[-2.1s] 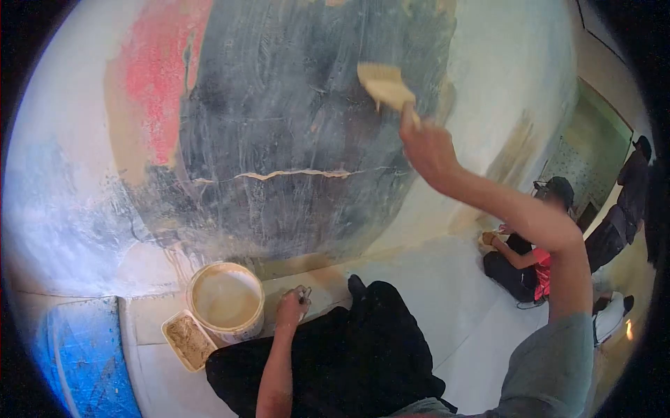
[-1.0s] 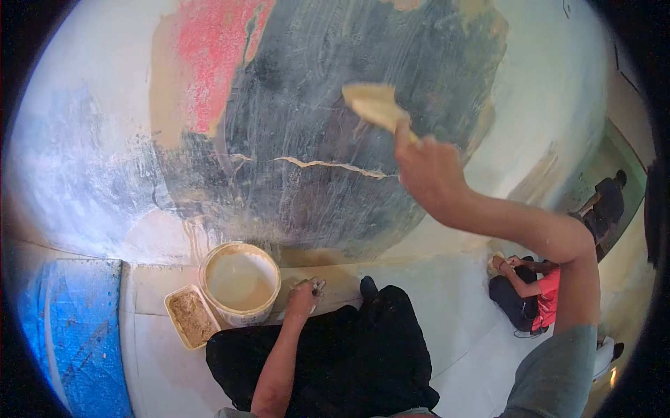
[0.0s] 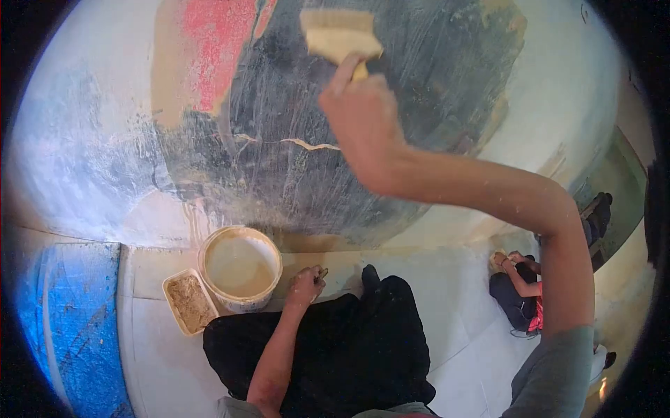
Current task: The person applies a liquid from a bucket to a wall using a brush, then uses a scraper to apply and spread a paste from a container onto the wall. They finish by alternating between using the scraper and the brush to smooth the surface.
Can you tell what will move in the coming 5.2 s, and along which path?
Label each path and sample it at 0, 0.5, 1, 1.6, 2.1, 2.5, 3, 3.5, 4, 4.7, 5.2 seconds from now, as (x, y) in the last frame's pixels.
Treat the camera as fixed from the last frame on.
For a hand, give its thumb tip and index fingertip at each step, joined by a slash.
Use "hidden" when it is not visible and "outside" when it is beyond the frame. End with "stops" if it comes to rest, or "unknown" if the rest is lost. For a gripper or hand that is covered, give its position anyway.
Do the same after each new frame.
wide yellow paintbrush: (342, 40) (349, 49) (323, 76) (295, 108) (326, 118) (347, 125) (429, 30) (425, 19) (425, 85) (416, 108) (454, 67)
right hand: (359, 94)/(363, 71) (393, 47)/(403, 35) outside (322, 144)/(309, 125) unknown

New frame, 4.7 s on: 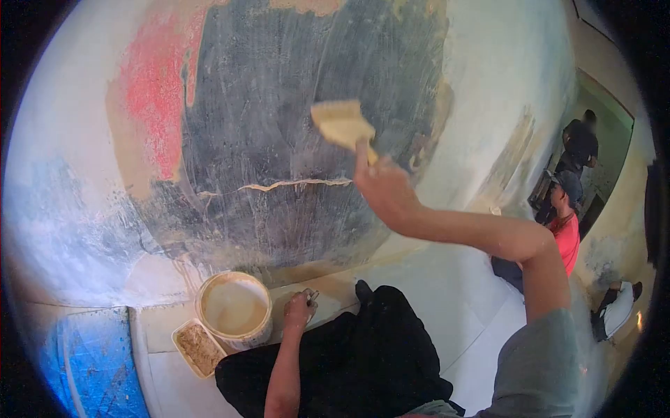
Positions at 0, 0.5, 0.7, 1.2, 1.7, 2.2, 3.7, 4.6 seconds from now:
wide yellow paintbrush: (344, 126) (365, 76) outside (309, 128) (331, 105) (333, 52) (329, 129) (369, 66)
right hand: (374, 167)/(370, 139) (410, 97)/(396, 78) (411, 25)/outside (354, 170)/(337, 139) (386, 117)/(371, 98) (369, 96)/(359, 67) (367, 168)/(353, 141) (389, 107)/(374, 77)

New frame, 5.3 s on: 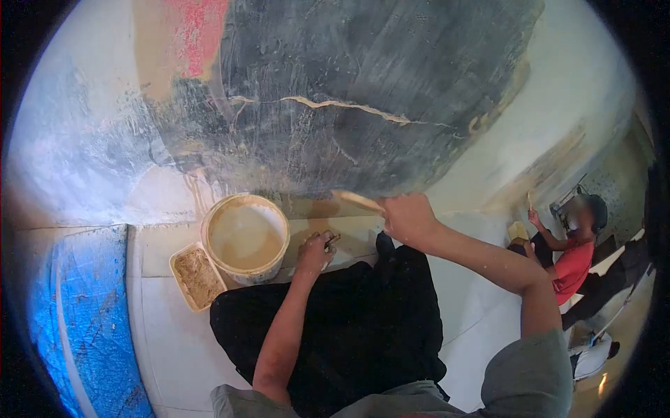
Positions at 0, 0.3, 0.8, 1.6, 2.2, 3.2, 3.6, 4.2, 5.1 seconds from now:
wide yellow paintbrush: (361, 202) (387, 118) (392, 59) (375, 211) (366, 218) (360, 225) (361, 224) (357, 231) (351, 232)
small metal scraper: (331, 241) (332, 241) (330, 241) (320, 215) outside hidden hidden hidden hidden
left hand: (332, 249)/(330, 239) (333, 249)/(331, 239) (331, 247)/(329, 238) (333, 221)/(328, 197) outside unknown
right hand: (392, 214)/(381, 193) (427, 145)/(416, 122) (416, 120)/(414, 81) (380, 235)/(375, 224) (375, 235)/(369, 228) (372, 242)/(368, 237) (371, 243)/(366, 237) (371, 246)/(366, 238) (366, 247)/(364, 239)

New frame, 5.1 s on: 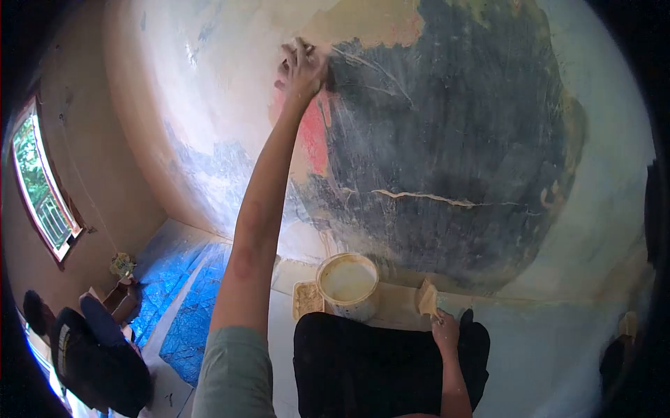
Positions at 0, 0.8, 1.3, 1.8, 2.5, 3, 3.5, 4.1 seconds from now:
small metal scraper: (299, 52) (297, 52) (298, 46) (287, 42) (282, 39) (301, 36) (318, 41) (330, 50)
left hand: (328, 62)/(305, 39) (309, 68)/(296, 50) (297, 51)/(294, 50) (289, 49)/(284, 53) (290, 46)/(285, 48) (302, 44)/(297, 46) (316, 47)/(309, 50) (333, 63)/(330, 61)
right hand: (435, 315)/(438, 309) (431, 318)/(436, 312) (433, 317)/(437, 311) (430, 320)/(434, 313) (428, 320)/(432, 316) stops

